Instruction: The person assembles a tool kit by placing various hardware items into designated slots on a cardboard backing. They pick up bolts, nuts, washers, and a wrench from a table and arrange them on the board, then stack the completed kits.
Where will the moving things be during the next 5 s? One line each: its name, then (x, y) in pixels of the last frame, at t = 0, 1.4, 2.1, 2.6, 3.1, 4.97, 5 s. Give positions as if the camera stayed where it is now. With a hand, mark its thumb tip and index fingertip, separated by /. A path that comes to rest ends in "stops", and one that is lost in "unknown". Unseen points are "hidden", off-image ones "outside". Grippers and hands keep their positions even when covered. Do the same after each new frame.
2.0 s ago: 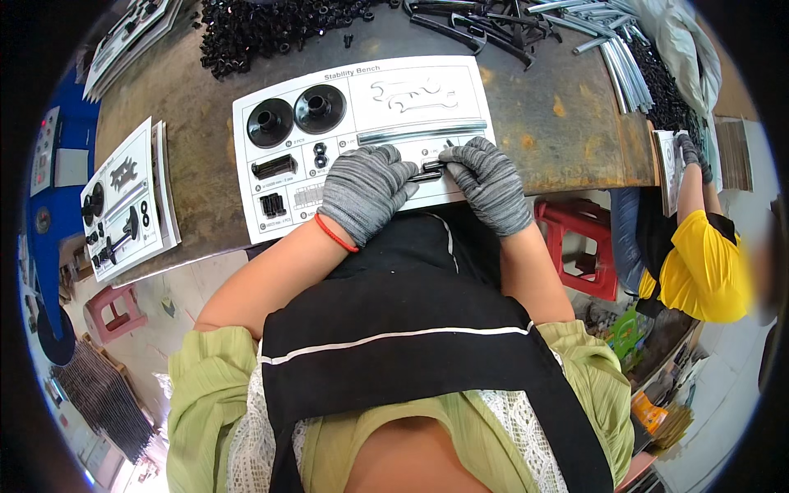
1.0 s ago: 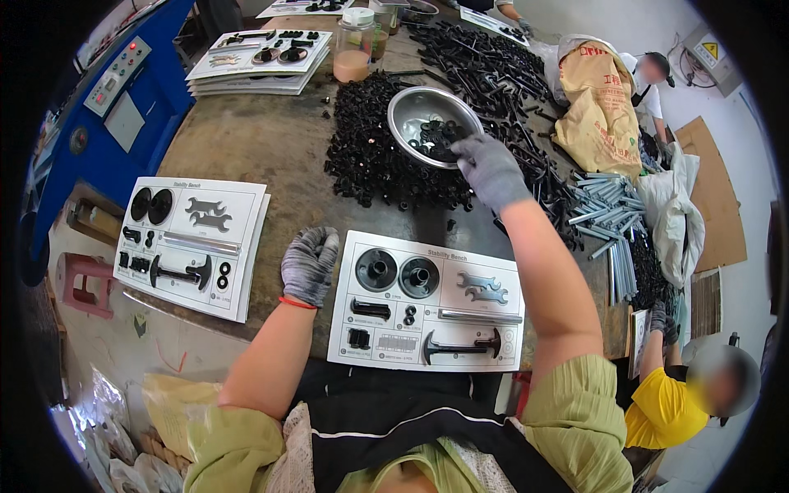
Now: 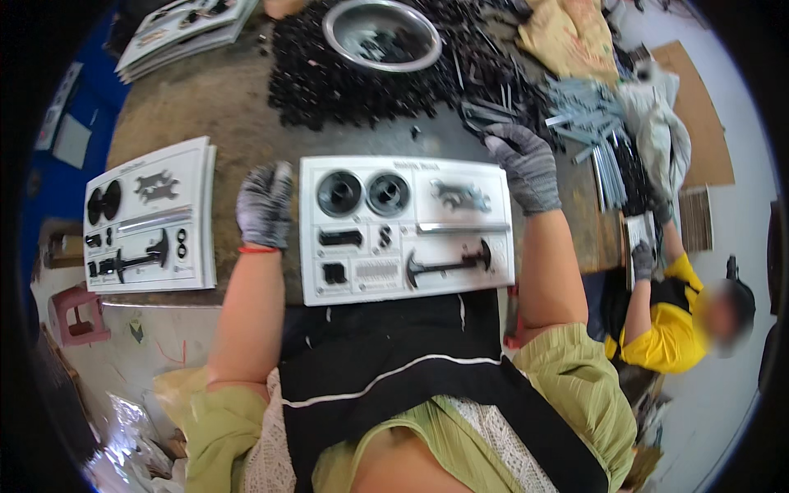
left hand: (284, 170)/(286, 170) (317, 129)/(289, 107) (296, 147)/(285, 144) (316, 142)/(304, 134) (307, 140)/(291, 143) (366, 285)/(359, 249) (367, 285)/(359, 248)
right hand: (488, 142)/(487, 133) (515, 248)/(514, 241) (391, 160)/(394, 142) (348, 134)/(339, 131) (351, 138)/(354, 133) (382, 276)/(376, 262) (382, 275)/(377, 261)

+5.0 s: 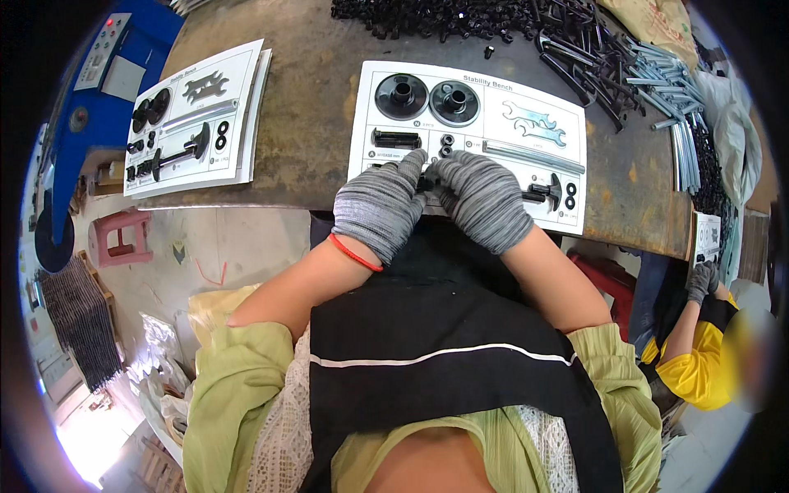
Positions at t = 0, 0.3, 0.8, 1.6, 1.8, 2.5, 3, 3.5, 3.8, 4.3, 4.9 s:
bunch of short black bolts: (428, 181) (433, 181) (426, 174) (414, 160) stops
bunch of short black bolts: hidden hidden hidden hidden hidden hidden (462, 169) (452, 179) (454, 180) (432, 172) (432, 172)
left hand: (420, 198)/(416, 157) (427, 192)/(416, 170) (377, 192)/(368, 151) (394, 39)/(385, 29) (397, 37)/(388, 30) (384, 36)/(368, 41) (446, 176)/(440, 163) (434, 200)/(436, 179) (444, 199)/(443, 168) (413, 191)/(393, 136) (413, 238)/(429, 240)
right hand: (439, 189)/(435, 173) (445, 180)/(444, 169) (420, 193)/(419, 169) (500, 57)/(486, 45) (496, 58)/(486, 49) (452, 49)/(454, 44) (468, 186)/(470, 171) (456, 198)/(458, 185) (460, 186)/(466, 178) (491, 164)/(492, 153) (557, 112)/(563, 101)

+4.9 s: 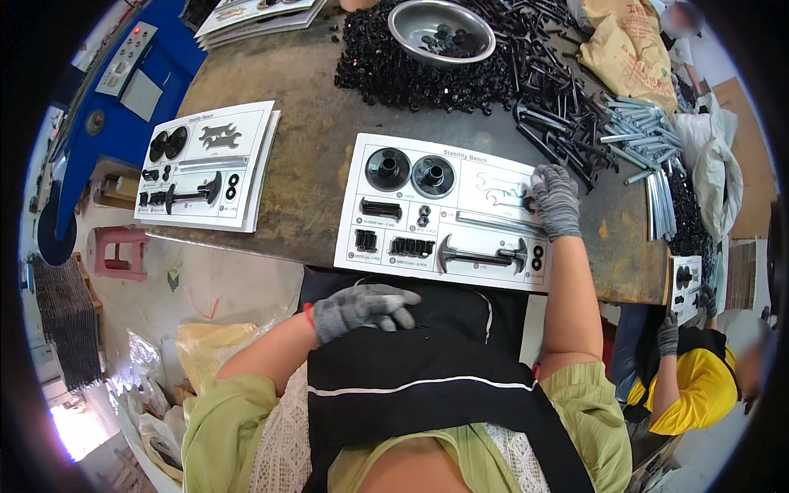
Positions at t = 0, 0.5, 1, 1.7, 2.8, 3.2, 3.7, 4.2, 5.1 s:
white hardware kit card: (446, 212) (449, 208) (445, 217) (385, 230) (374, 232) (403, 218) (279, 169) (190, 170) (180, 152)
left hand: (399, 297)/(413, 298) (464, 303)/(470, 310) (449, 323)/(454, 322) (315, 314)/(325, 294) (286, 279)/(301, 273) (284, 251)/(303, 250) (169, 183)/(185, 185) (116, 160)/(134, 162) (138, 124)/(125, 108)
right hand: (535, 180)/(541, 169) (552, 216)/(561, 212) (546, 251)/(553, 250) (431, 309)/(437, 315) (478, 167)/(475, 163) (540, 174)/(532, 163) (407, 127)/(403, 115) (244, 162)/(246, 158) (307, 198)/(306, 191)

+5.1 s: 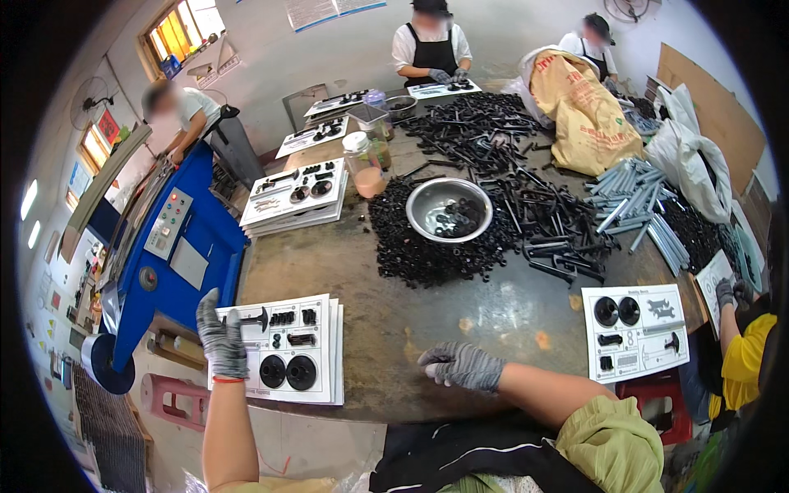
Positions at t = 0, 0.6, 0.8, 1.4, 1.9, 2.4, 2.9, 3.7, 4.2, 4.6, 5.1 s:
white hardware kit card: (635, 330) (618, 334) (606, 337) (589, 347) (584, 346) (585, 346) (585, 346) (585, 346) (549, 347) (536, 353) (536, 353)
long black T-handle bolt: hidden (528, 270) (528, 270) (528, 270) (528, 270) (613, 261) (645, 277) (596, 364) (572, 370) stops
left hand: (236, 311)/(215, 291) (525, 395)/(537, 347) (528, 405)/(540, 358) (535, 385)/(526, 357) (502, 379)/(496, 374) (493, 366)/(484, 347) (528, 360)/(520, 339) (595, 372)/(587, 358) (466, 327)/(458, 318) (469, 324)/(465, 321) (464, 324)/(459, 322)
right hand: (427, 370)/(420, 365) (619, 339)/(639, 326) (661, 353)/(676, 358) (657, 355)/(656, 367) (639, 337)/(642, 348) (606, 272)/(607, 256) (638, 284)/(641, 275) (612, 355)/(608, 347) (589, 291)/(585, 272) (493, 210)/(493, 196) (528, 213)/(529, 205)

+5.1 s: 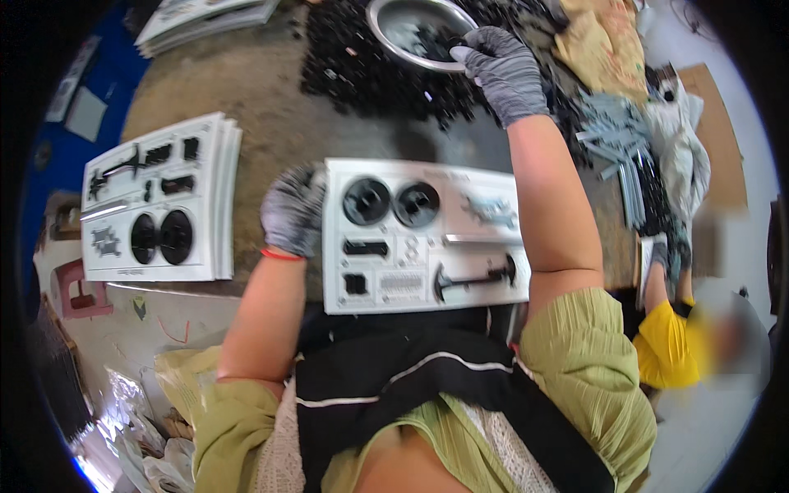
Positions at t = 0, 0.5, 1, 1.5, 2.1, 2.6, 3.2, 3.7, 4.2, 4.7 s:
pair of black nuts: hidden hidden hidden hidden hidden hidden (473, 122) (463, 135) (392, 239) (389, 242)
left hand: (323, 175)/(320, 171) (303, 186)/(302, 166) outside outside (298, 150)/(292, 128) (308, 149)/(307, 129) (310, 145)/(310, 127) (309, 137)/(309, 121) (307, 137)/(307, 121) (328, 107)/(296, 71)
right hand: (456, 51)/(461, 43) (507, 270)/(515, 266) (508, 267)/(508, 258) (518, 259)/(520, 248) (452, 122)/(465, 105) (477, 116)/(487, 110) (480, 117)/(481, 111) (459, 143)/(466, 121) (400, 253)/(400, 221) (539, 230)/(545, 221)

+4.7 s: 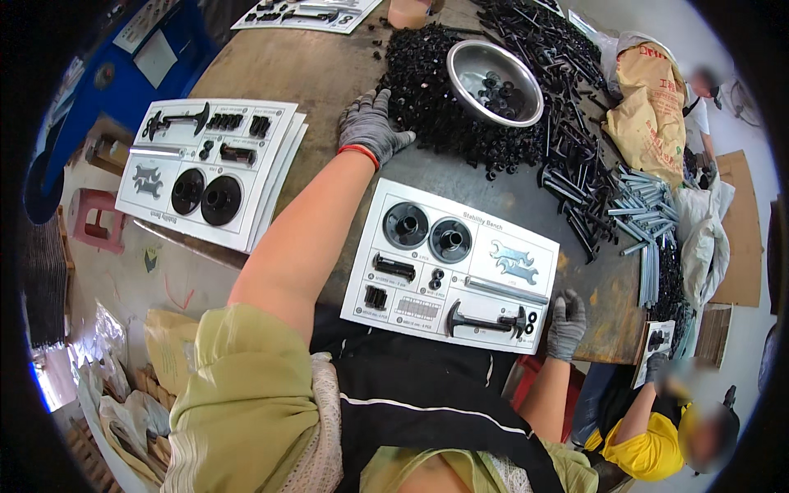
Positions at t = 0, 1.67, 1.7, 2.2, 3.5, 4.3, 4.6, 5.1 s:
bunch of short black bolts: hidden (382, 157) (382, 157) (369, 159) (421, 305) (411, 308) stops
left hand: (405, 135)/(383, 90) (375, 154)/(368, 156) (375, 154)/(368, 158) (374, 149)/(372, 147) (411, 317)/(415, 285) (352, 176)/(347, 147) (365, 167)/(360, 155) (391, 167)/(378, 160)
right hand: (562, 298)/(568, 291) (444, 173)/(451, 168) (445, 172)/(451, 168) (521, 253)/(522, 248) (438, 305)/(438, 290) (452, 225)/(454, 201) (414, 166)/(412, 148) (414, 169)/(414, 170)

